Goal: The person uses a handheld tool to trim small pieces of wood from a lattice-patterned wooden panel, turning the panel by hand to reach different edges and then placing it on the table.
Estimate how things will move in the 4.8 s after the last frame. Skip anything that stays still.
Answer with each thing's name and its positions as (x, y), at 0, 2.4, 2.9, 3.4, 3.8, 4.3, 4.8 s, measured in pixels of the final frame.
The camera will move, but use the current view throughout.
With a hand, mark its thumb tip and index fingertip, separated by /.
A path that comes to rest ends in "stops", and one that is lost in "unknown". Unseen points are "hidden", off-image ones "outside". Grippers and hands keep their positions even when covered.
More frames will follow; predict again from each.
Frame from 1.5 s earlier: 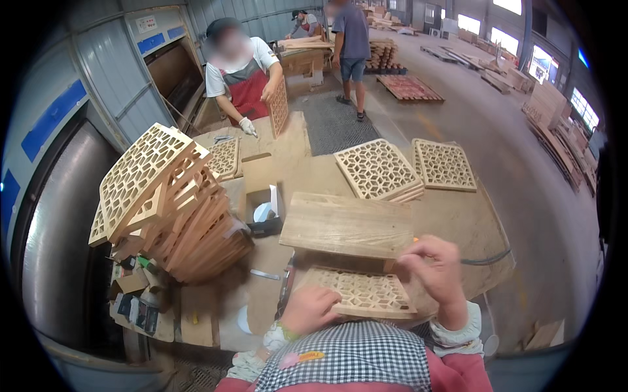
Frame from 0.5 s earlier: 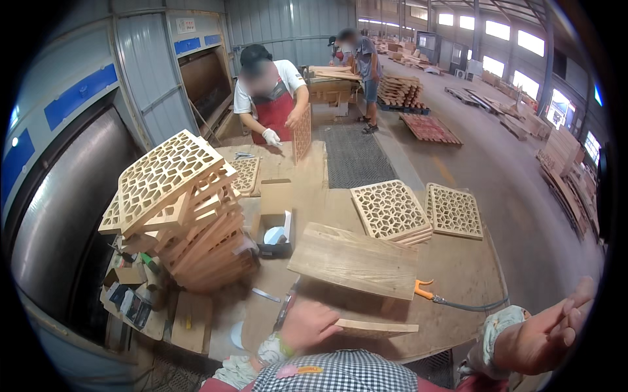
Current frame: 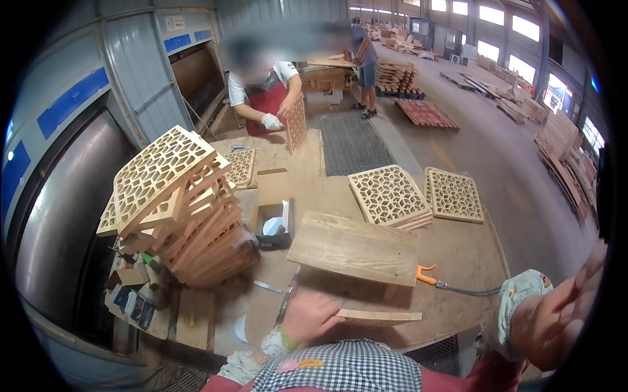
wooden lattice panel: (365, 318) (347, 335) (347, 335) (347, 335) (347, 335) (347, 332) (354, 321)
left hand: (342, 318)/(337, 309) (230, 297)/(184, 224) (299, 300)/(229, 218) (290, 243)/(192, 126) outside/(114, 337) (305, 347)/(309, 321) (314, 312)/(318, 309)

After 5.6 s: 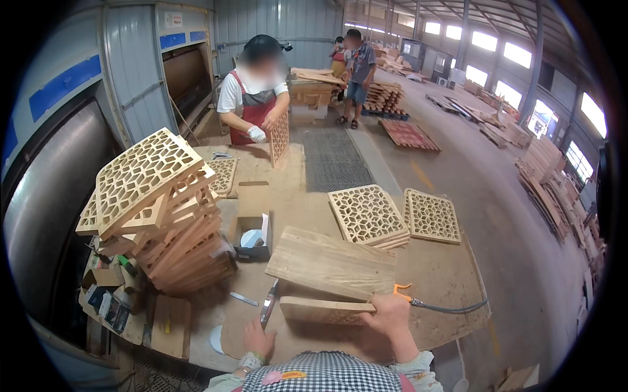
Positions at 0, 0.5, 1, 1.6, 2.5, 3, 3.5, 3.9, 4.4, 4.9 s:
wooden lattice panel: (336, 313) (334, 312) (334, 312) (333, 313) (334, 313) (334, 313) (333, 308) (361, 271) (361, 268) (356, 265)
red and black pneumatic file tool: (268, 307) (267, 305) (268, 303) (267, 304) (267, 303) (268, 303) (257, 348) (281, 366) (326, 378) (352, 382)
left hand: (274, 332)/(257, 316) (275, 318)/(261, 314) (273, 317)/(259, 310) (273, 316)/(259, 312) (273, 316)/(256, 306) (267, 314)/(258, 308) (239, 345)/(258, 349) (274, 366)/(274, 362) (323, 371)/(310, 350) (354, 348)/(331, 324)
right hand: (360, 314)/(374, 307) (359, 316)/(373, 310) (359, 317)/(374, 310) (358, 316)/(374, 310) (357, 316)/(374, 311) (357, 317)/(373, 311) (370, 307)/(376, 302) (428, 270)/(436, 261) (418, 257)/(428, 250) (400, 254)/(415, 248)

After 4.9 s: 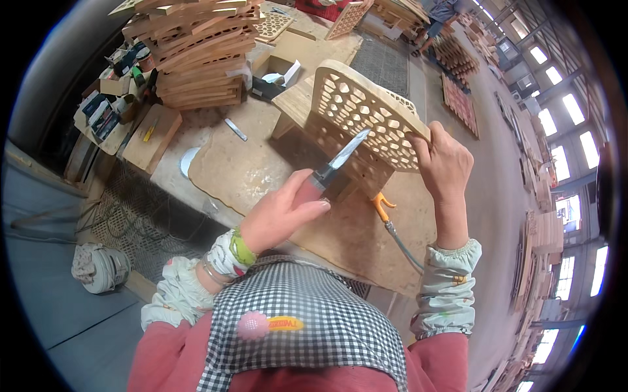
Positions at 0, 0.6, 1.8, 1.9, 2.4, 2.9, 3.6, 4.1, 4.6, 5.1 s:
wooden lattice panel: (367, 118) (365, 113) (367, 113) (367, 114) (375, 111) (383, 110) (381, 110) (368, 117) (364, 117) (377, 114)
red and black pneumatic file tool: (311, 188) (330, 140) (327, 132) (333, 126) (284, 200) (276, 220) (285, 214) (319, 169) (336, 166) (329, 166)
left hand: (320, 205)/(309, 170) (331, 157)/(323, 132) (330, 150)/(321, 126) (334, 145)/(326, 118) (298, 215)/(287, 203) (288, 234)/(280, 224) (290, 228)/(289, 212) (318, 162)/(331, 170) (343, 155)/(350, 166) (333, 157)/(340, 172)
right hand: (414, 135)/(430, 142) (401, 120)/(419, 134) (403, 123)/(419, 134) (402, 125)/(417, 133) (407, 123)/(423, 131) (402, 115)/(420, 127) (408, 117)/(426, 126) (399, 136)/(422, 145) (397, 138)/(420, 149) (412, 119)/(432, 134)

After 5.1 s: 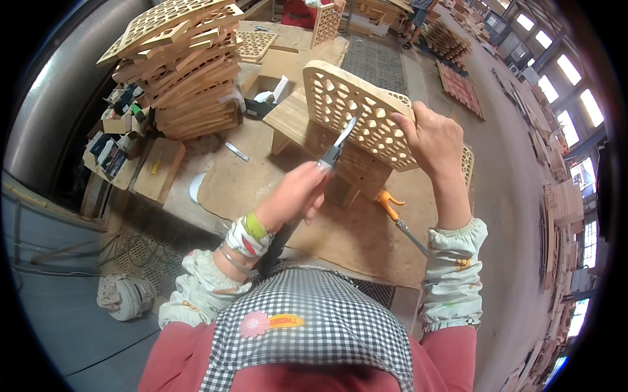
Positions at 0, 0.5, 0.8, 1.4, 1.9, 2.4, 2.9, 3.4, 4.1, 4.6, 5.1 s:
wooden lattice panel: (359, 116) (357, 115) (359, 114) (356, 114) (363, 110) (372, 110) (372, 112) (374, 115) (359, 119) (361, 118) (364, 116)
red and black pneumatic file tool: (319, 174) (327, 170) (332, 173) (319, 153) (308, 169) (311, 142) (334, 121) (328, 136) (318, 181) (338, 170) (262, 229)
left hand: (321, 165)/(332, 178) (327, 151)/(344, 163) (331, 155)/(350, 169) (325, 146)/(320, 162) (319, 173)/(310, 156) (324, 150)/(308, 139) (336, 132)/(326, 120) (334, 146)/(324, 132) (333, 185)/(318, 188) (355, 169)/(341, 175) (271, 230)/(268, 237)
right hand: (394, 114)/(418, 126) (391, 118)/(417, 129) (395, 115)/(418, 125) (392, 116)/(416, 126) (395, 103)/(415, 114) (387, 97)/(404, 104) (386, 92)/(402, 101) (395, 94)/(413, 105) (399, 121)/(424, 132) (402, 121)/(426, 134) (393, 125)/(415, 133)

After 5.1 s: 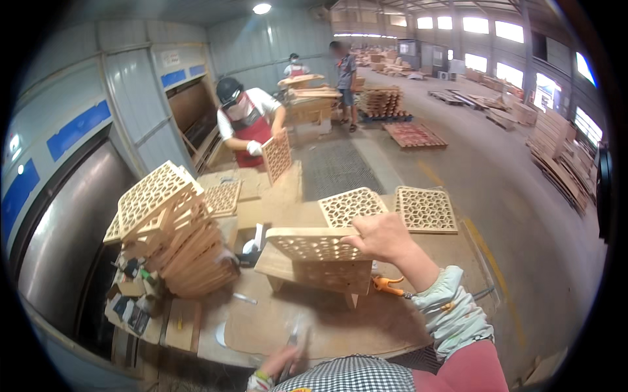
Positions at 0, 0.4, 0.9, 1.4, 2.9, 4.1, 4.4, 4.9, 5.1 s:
wooden lattice panel: (322, 244) (325, 245) (334, 239) (332, 236) (329, 234) (327, 248) (324, 237) (309, 283) (313, 302)
red and black pneumatic file tool: (289, 351) (275, 352) (263, 343) (262, 344) (260, 343) (261, 340) (262, 341) (263, 344) (271, 361)
left hand: (297, 349)/(298, 355) (284, 350)/(285, 354) (266, 336)/(269, 341) (261, 336)/(266, 342) (259, 336)/(265, 341) (260, 336)/(267, 340) (258, 336)/(266, 340) (264, 342)/(268, 344) (280, 365)/(277, 361)
right hand: (345, 240)/(366, 234) (348, 243)/(369, 235) (354, 236)/(375, 232) (355, 228)/(380, 227) (354, 230)/(378, 229) (372, 249)/(377, 246) (374, 238)/(379, 233) (347, 286)/(361, 281) (343, 303)/(357, 298)

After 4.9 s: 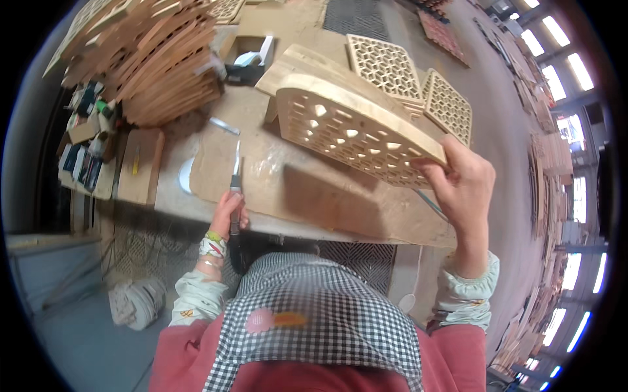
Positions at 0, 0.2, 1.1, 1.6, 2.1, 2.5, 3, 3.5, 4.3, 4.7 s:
wooden lattice panel: (358, 132) (338, 157) (322, 164) (323, 169) (332, 180) (332, 179) (333, 177) (335, 175) (343, 165) (345, 168)
red and black pneumatic file tool: (235, 197) (250, 228) (282, 214) (283, 217) (311, 220) (309, 220) (311, 229) (310, 223) (310, 245) (311, 227)
left hand: (238, 195)/(242, 197) (262, 236)/(256, 226) (294, 221)/(277, 212) (297, 220)/(278, 210) (317, 220)/(323, 225) (324, 225)/(312, 224) (322, 233)/(323, 233) (322, 223)/(319, 223) (326, 254)/(314, 242) (330, 236)/(306, 216)
right hand: (417, 160)/(438, 162) (379, 173)/(401, 174) (337, 180)/(352, 180) (337, 186)/(352, 185) (353, 196)/(371, 193) (355, 198)/(375, 195) (360, 197)/(379, 196) (356, 193)/(377, 192) (375, 168)/(389, 161) (373, 171)/(390, 166)

